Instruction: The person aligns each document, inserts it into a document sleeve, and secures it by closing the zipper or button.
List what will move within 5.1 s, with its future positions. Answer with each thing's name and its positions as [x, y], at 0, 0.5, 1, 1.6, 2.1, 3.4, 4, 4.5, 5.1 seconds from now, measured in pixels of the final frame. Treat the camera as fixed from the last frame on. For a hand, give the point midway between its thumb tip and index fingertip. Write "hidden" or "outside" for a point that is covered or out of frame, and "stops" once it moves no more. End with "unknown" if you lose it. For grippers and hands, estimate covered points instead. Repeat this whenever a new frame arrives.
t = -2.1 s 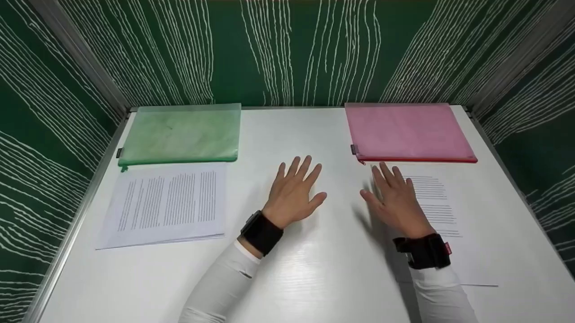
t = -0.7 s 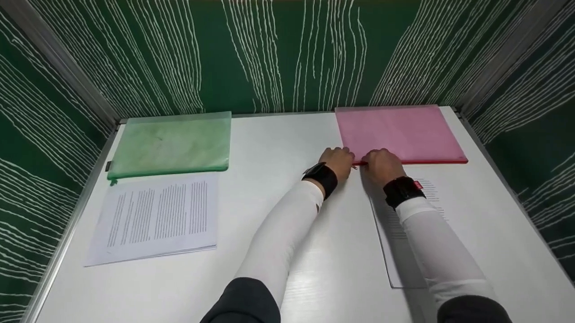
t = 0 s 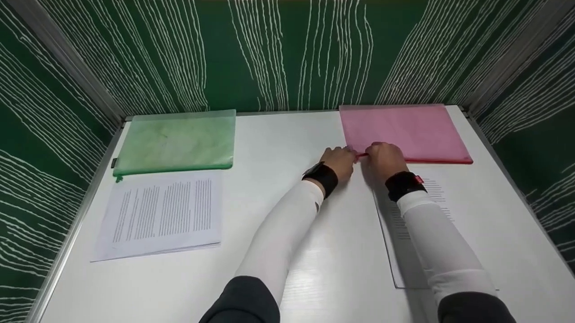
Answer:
pink zippered document sleeve: [403, 133] [382, 128] [335, 134] [271, 173] [277, 192] [279, 193] [277, 192] [280, 200] [275, 198]
left hand: [363, 161] [362, 139] [355, 141] [329, 173] [316, 190] [328, 208] [324, 205] [321, 200] [308, 195]
right hand: [381, 153] [378, 138] [362, 143] [329, 173] [327, 193] [334, 212] [335, 210] [338, 207] [332, 202]

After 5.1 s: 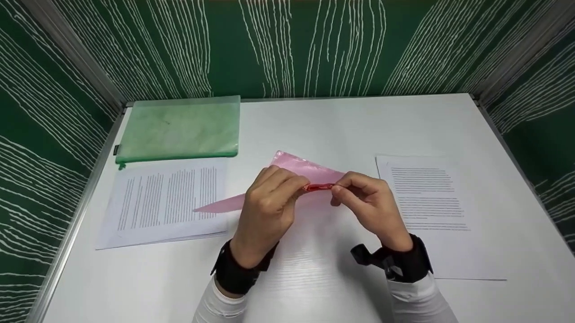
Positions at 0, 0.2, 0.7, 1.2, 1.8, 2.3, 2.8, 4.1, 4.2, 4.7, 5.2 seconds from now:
pink zippered document sleeve: [289, 186] [292, 189] [295, 190] [293, 191] [290, 191] [290, 191] [288, 192] [277, 193] stops
left hand: [322, 184] [319, 179] [319, 177] [315, 174] [312, 173] [310, 174] [306, 173] [288, 167] [288, 166] [287, 166] [283, 165]
right hand: [345, 191] [346, 190] [348, 189] [348, 188] [350, 184] [353, 182] [357, 181] [359, 182] [360, 182] [365, 179] [367, 177]

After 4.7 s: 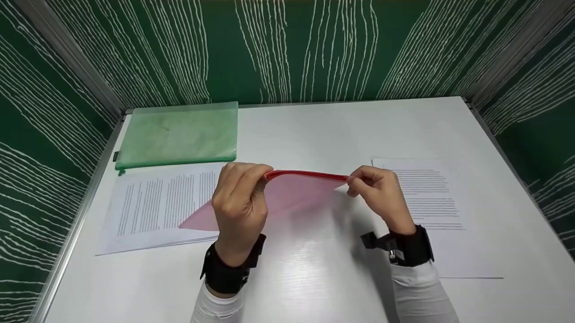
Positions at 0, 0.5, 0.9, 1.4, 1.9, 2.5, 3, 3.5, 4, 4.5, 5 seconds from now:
pink zippered document sleeve: [276, 196] [273, 196] [272, 197] [272, 196] [270, 195] [269, 195] stops
left hand: [284, 169] [280, 167] [279, 168] [276, 167] [271, 165] [268, 166] [265, 163] [265, 163] [260, 163] [258, 163] [270, 165]
right hand: [361, 181] [363, 179] [364, 180] [367, 179] [369, 177] [371, 175] [372, 175] [371, 175] [374, 175] [374, 176] [375, 185]

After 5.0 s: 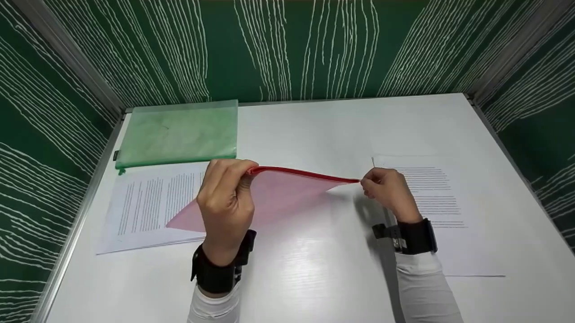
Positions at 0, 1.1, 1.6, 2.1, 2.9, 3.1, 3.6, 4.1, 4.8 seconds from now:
pink zippered document sleeve: [266, 196] [277, 200] [286, 195] [304, 168] [324, 163] [322, 162] [318, 159] [323, 185] [312, 178]
left hand: [269, 164] [297, 169] [300, 163] [251, 142] [281, 161] [281, 158] [276, 155] [279, 152] [272, 159]
right hand: [376, 183] [334, 200] [344, 189] [369, 169] [383, 158] [380, 159] [380, 172] [392, 170] [375, 183]

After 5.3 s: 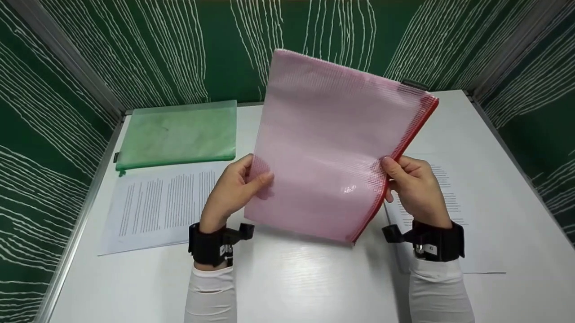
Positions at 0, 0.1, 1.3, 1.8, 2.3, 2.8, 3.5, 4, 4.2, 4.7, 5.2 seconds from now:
pink zippered document sleeve: [327, 157] [329, 155] [323, 167] [320, 176] [319, 173] stops
left hand: [282, 173] [282, 177] [281, 175] [288, 177] [309, 198] [314, 208] [372, 227] [403, 217] [403, 211] [400, 210] [413, 216]
right hand: [389, 164] [391, 162] [377, 156] [376, 159] [377, 166] [389, 177] [449, 176] [462, 181] [466, 182] [470, 185] [476, 187]

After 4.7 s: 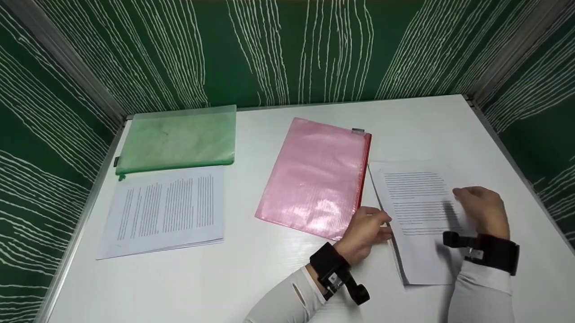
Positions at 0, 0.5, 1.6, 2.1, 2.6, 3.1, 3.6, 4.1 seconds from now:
stapled white printed document: [427, 216] [429, 223] [394, 196] [376, 169] [368, 167] stops
left hand: [398, 215] [411, 221] [371, 191] [336, 170] [333, 162] [331, 160] [325, 166] [322, 176]
right hand: [469, 190] [476, 192] [437, 176] [427, 161] [421, 164] [412, 176] [411, 173] [416, 177]

